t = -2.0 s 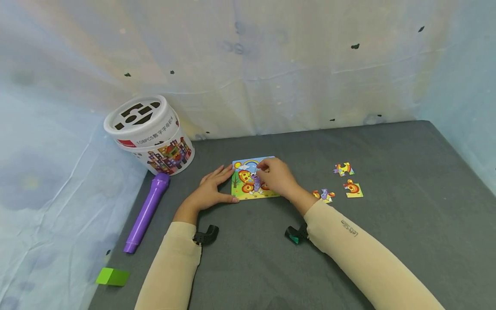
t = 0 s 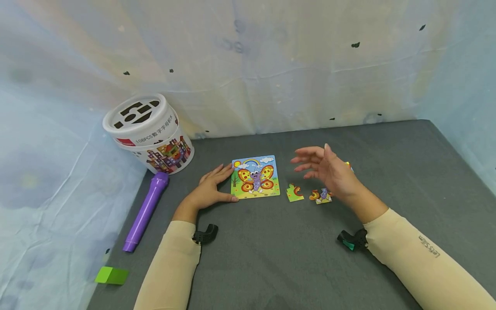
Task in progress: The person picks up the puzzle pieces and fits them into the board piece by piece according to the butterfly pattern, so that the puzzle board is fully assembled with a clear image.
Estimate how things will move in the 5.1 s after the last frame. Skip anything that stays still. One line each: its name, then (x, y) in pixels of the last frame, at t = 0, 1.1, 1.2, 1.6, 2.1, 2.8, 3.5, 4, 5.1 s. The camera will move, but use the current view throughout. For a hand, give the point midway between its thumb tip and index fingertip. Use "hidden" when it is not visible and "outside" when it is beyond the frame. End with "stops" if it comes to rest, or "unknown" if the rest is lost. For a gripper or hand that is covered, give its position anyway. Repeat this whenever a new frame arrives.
puzzle piece with yellow wing: (348, 164) (348, 164) (348, 164) (344, 168) (344, 170) (324, 169) (281, 177) (269, 174) (265, 173)
right hand: (307, 150) (370, 136) (367, 139) (347, 164) (349, 168) (329, 165) (283, 174) (269, 170) (259, 184)

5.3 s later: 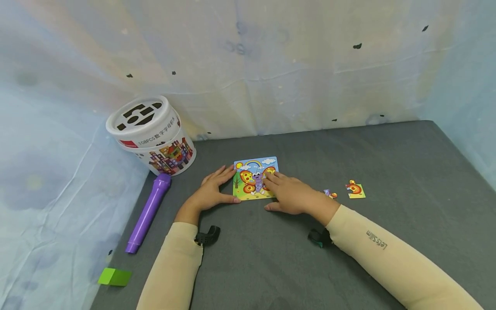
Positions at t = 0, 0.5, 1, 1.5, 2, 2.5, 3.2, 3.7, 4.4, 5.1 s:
green corner puzzle piece: (297, 196) (297, 196) (297, 196) (297, 196) (297, 196) (295, 196) (287, 190) (266, 187) (246, 190) (243, 191)
right hand: (261, 194) (261, 193) (265, 178) (298, 159) (300, 174) (295, 197) (286, 189) (266, 184) (244, 185) (240, 194)

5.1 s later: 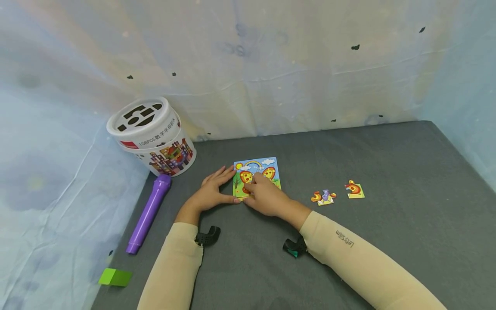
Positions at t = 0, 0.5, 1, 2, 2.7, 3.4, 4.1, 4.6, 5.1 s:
puzzle piece with purple butterfly body: (325, 198) (325, 198) (325, 198) (325, 198) (325, 198) (324, 198) (318, 195) (296, 198) (275, 193)
right hand: (240, 195) (237, 198) (238, 201) (286, 174) (341, 158) (323, 196) (317, 192) (297, 193) (277, 188)

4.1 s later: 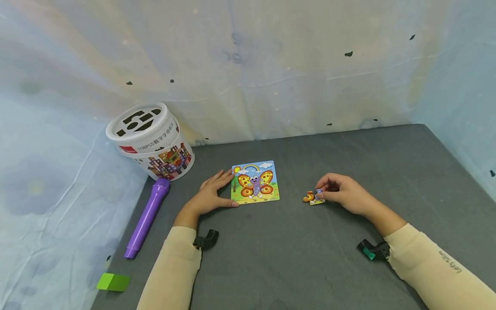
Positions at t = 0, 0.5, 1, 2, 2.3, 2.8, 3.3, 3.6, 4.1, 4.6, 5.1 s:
puzzle piece with purple butterfly body: (315, 197) (293, 200) (272, 196) (255, 191) (255, 192) stops
right hand: (314, 194) (294, 196) (275, 191) (255, 187) (255, 191) (250, 211) (251, 211) (250, 208) (273, 179) (322, 163) (356, 161)

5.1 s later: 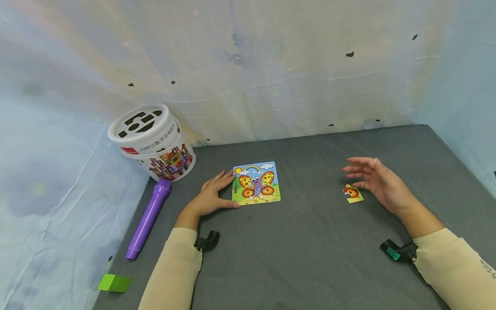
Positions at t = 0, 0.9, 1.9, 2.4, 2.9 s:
corner puzzle piece with orange wing: (353, 194) (351, 194) (306, 194) (271, 191) (268, 191)
right hand: (357, 162) (351, 194) (306, 193) (274, 187) (268, 187)

